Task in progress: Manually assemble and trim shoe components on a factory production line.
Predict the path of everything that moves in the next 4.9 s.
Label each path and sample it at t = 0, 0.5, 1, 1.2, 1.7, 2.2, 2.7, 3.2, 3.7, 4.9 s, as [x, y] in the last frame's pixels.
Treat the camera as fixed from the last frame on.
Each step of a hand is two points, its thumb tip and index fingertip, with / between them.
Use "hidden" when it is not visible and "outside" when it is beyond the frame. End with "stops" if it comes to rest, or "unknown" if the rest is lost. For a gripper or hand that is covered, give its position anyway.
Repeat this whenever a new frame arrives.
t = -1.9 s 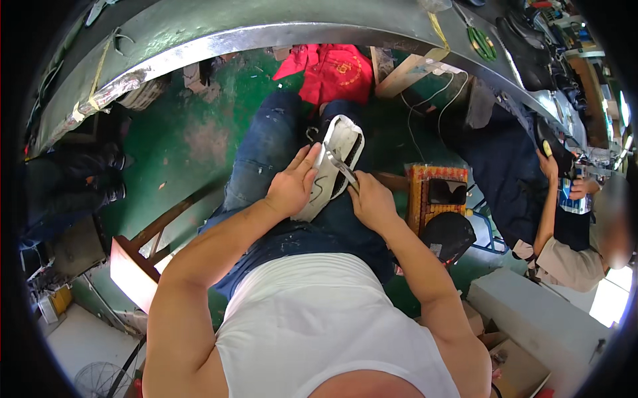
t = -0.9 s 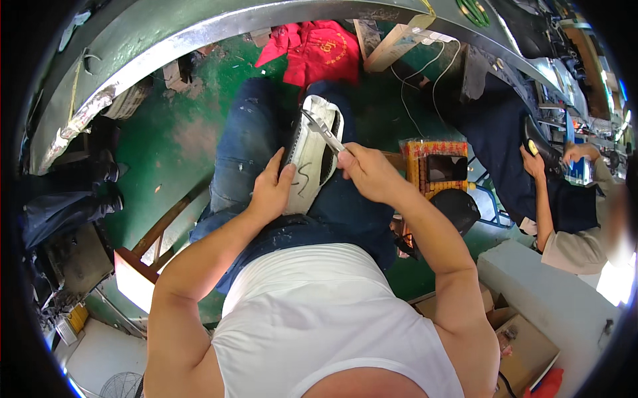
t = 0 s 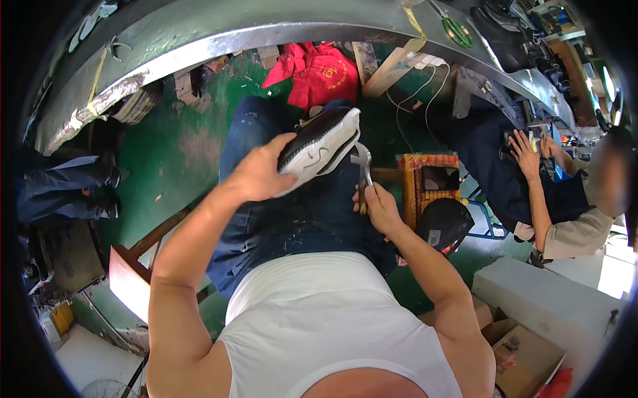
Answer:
lasting pliers with yellowish handles: [364, 174] [368, 171] [353, 171] [345, 174] [350, 170] [330, 170] [347, 172] [352, 152] [329, 183] [330, 206]
black shoe with white underside: [319, 149] [320, 158] [314, 175] [315, 173] [325, 175] [314, 170] [319, 171] [314, 173] [313, 173] [320, 172]
left hand: [294, 176]/[292, 131] [336, 112]/[311, 86] [329, 155]/[313, 133] [309, 155]/[303, 150] [321, 159]/[311, 165] [307, 144]/[304, 141] [326, 145]/[318, 141] [324, 148]/[309, 144] [323, 147]/[310, 146] [319, 176]/[307, 146]
right hand: [362, 190]/[355, 196] [364, 184]/[357, 188] [359, 196]/[359, 191] [356, 199]/[358, 198] [352, 183]/[356, 190] [334, 183]/[342, 185] [357, 190]/[345, 195] [352, 168]/[356, 175] [345, 197]/[349, 184] [352, 220]/[357, 215]

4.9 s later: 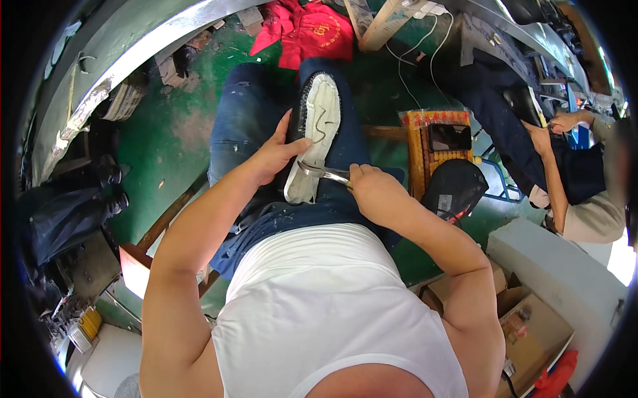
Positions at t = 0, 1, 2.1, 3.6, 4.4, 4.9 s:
lasting pliers with yellowish handles: [327, 174] [330, 198] [356, 141] [350, 133] outside outside
black shoe with white underside: [314, 137] [316, 137] [266, 92] hidden outside outside
left hand: [312, 142]/[297, 110] [313, 151]/[289, 118] [244, 135]/[264, 95] outside [207, 150]/[202, 142] [238, 234]/[235, 224]
right hand: [353, 188]/[359, 182] [351, 203]/[358, 197] [365, 145]/[351, 161] [357, 139]/[344, 160] outside [349, 202]/[349, 192]

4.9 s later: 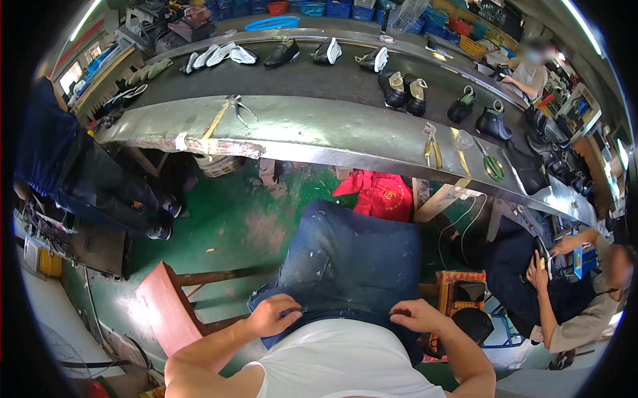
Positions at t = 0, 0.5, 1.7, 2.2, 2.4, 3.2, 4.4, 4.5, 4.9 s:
small metal pincers: [240, 109] [240, 109] [240, 109] [240, 109] [240, 109] [229, 110] stops
left hand: [299, 315]/[299, 307] [312, 326]/[313, 321] [277, 255]/[268, 250] [267, 274]/[260, 261] [269, 269]/[261, 258] [228, 116]/[210, 106] [277, 129]/[270, 121] [289, 129]/[285, 121] [292, 128]/[288, 125]
right hand: [393, 319]/[392, 314] [403, 334]/[401, 329] [430, 319]/[430, 317] [420, 304]/[424, 302] [416, 285]/[417, 280] [413, 154]/[425, 145] [413, 148]/[421, 140] [423, 150]/[432, 141] [424, 149]/[433, 141]

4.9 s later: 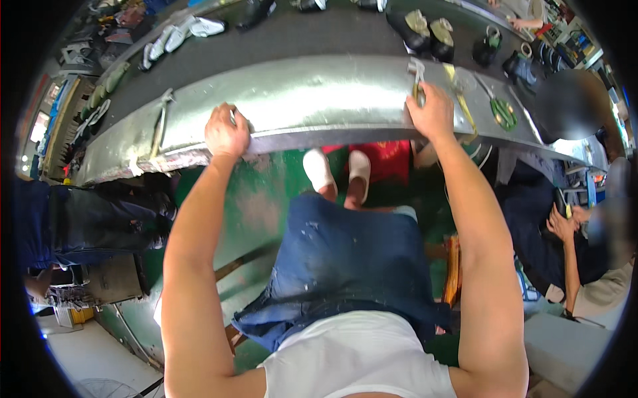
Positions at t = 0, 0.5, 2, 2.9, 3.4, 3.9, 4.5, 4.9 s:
lasting pliers with yellowish handles: [417, 80] [417, 80] [417, 80] [417, 80] [417, 80] [444, 177] [453, 234] [398, 271]
black shoe with white underside: [206, 27] [206, 27] [206, 27] [197, 22] [192, 28] [323, 225] [379, 252] [372, 259]
left hand: [237, 112]/[233, 108] [229, 113]/[225, 105] [223, 116]/[219, 114] [210, 24]/[194, 34] [174, 48]/[177, 43] [304, 273]/[296, 232] [407, 229]/[400, 209] [371, 234]/[372, 203]
right hand: [410, 97]/[421, 84] [408, 94]/[419, 80] [404, 110]/[419, 91] [410, 132]/[424, 107] [405, 115]/[417, 94] [426, 204]/[437, 176] [439, 256]/[446, 237] [394, 290]/[392, 286]

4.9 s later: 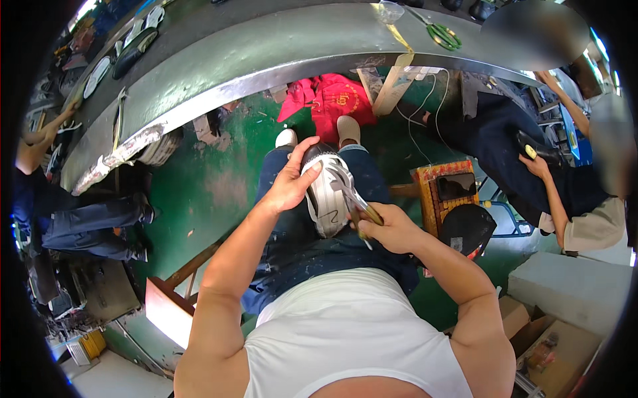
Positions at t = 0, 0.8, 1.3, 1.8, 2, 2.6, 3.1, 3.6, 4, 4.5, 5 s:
lasting pliers with yellowish handles: [355, 199] [337, 178] [351, 197] [358, 161] [356, 154] [378, 173] [354, 205] [351, 185] [367, 182] [358, 173] [357, 195]
black shoe with white underside: [325, 191] [315, 188] [312, 188] [276, 176] [307, 179] [342, 191] [350, 190] [340, 184] [343, 185] stops
left hand: [322, 169]/[318, 139] [305, 159]/[305, 141] [299, 155]/[297, 141] [226, 119]/[255, 98] [289, 119]/[301, 111] [329, 210]/[328, 175] [329, 197]/[319, 184] [321, 187]/[317, 176] [336, 196]/[337, 170] [345, 203]/[348, 177] [338, 223]/[327, 181]
right hand: [359, 225]/[358, 222] [344, 191]/[348, 183] [362, 225]/[363, 221] [357, 191]/[357, 182] [343, 181]/[347, 174] [375, 199]/[380, 193] [386, 218]/[381, 202] [377, 203]/[372, 177] [383, 204]/[383, 197] [367, 185]/[371, 178] [370, 207]/[374, 209]

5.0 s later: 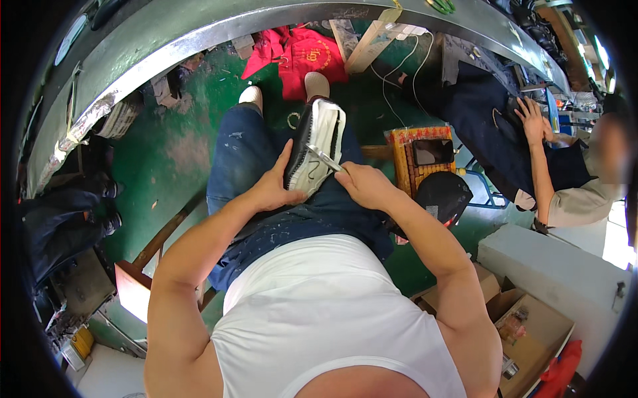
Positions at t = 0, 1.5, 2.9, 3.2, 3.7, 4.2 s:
lasting pliers with yellowish handles: [326, 160] [328, 151] [319, 162] [334, 161] [324, 126] [333, 142]
black shoe with white underside: [314, 149] [309, 159] stops
left hand: [305, 189]/[292, 143] [278, 134]/[286, 131] [297, 132]/[304, 132] [307, 133]/[309, 136] [311, 137]/[307, 140] [312, 145]/[308, 145]
right hand: [340, 172]/[345, 174] [343, 174]/[348, 171] [315, 179]/[316, 190] [342, 177]/[332, 187] [336, 126]/[341, 146] [339, 157]/[345, 171]

